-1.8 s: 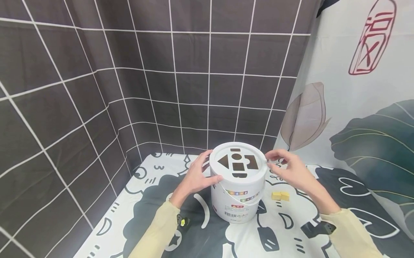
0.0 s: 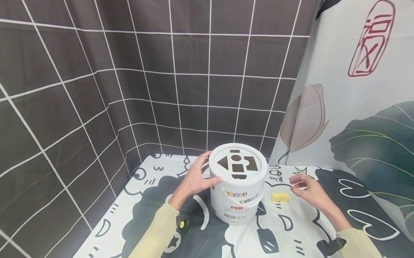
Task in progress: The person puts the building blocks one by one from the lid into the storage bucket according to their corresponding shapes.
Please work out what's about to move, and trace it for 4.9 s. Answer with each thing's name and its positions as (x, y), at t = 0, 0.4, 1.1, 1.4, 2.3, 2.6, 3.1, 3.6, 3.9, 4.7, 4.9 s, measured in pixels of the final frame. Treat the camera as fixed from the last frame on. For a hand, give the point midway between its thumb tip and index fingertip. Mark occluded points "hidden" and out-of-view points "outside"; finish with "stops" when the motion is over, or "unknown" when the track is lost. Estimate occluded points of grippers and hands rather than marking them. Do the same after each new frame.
yellow cube block: (285, 197) (285, 197) (285, 197) (285, 197) (285, 197) (286, 194) (284, 188) (281, 178) (279, 169) (266, 147) (258, 146)
right hand: (295, 186) (295, 191) (292, 194) (291, 195) (290, 197) (292, 194) (290, 188) (287, 179) (284, 169) (272, 147) (263, 146)

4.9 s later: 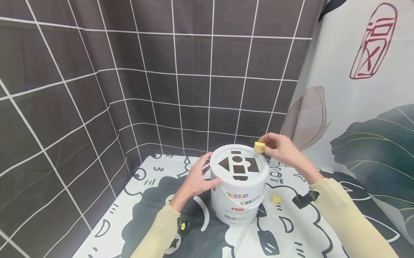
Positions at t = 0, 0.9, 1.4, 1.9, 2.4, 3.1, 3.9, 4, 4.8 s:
yellow cube block: (259, 147) (240, 147) (236, 149) hidden hidden hidden hidden hidden hidden
right hand: (264, 147) (245, 147) (241, 147) (250, 142) (280, 152) (288, 177) (287, 194) (287, 194) (283, 200)

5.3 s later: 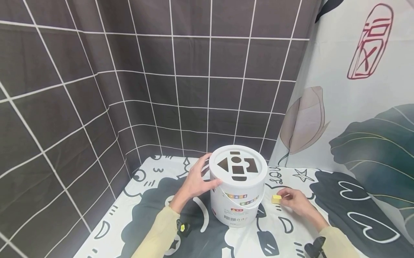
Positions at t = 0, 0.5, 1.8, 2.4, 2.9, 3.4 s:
yellow cube block: (277, 199) (280, 191) (267, 152) (250, 143) (240, 146) (235, 148)
right hand: (283, 200) (286, 193) (274, 151) (256, 143) (246, 145) (241, 148)

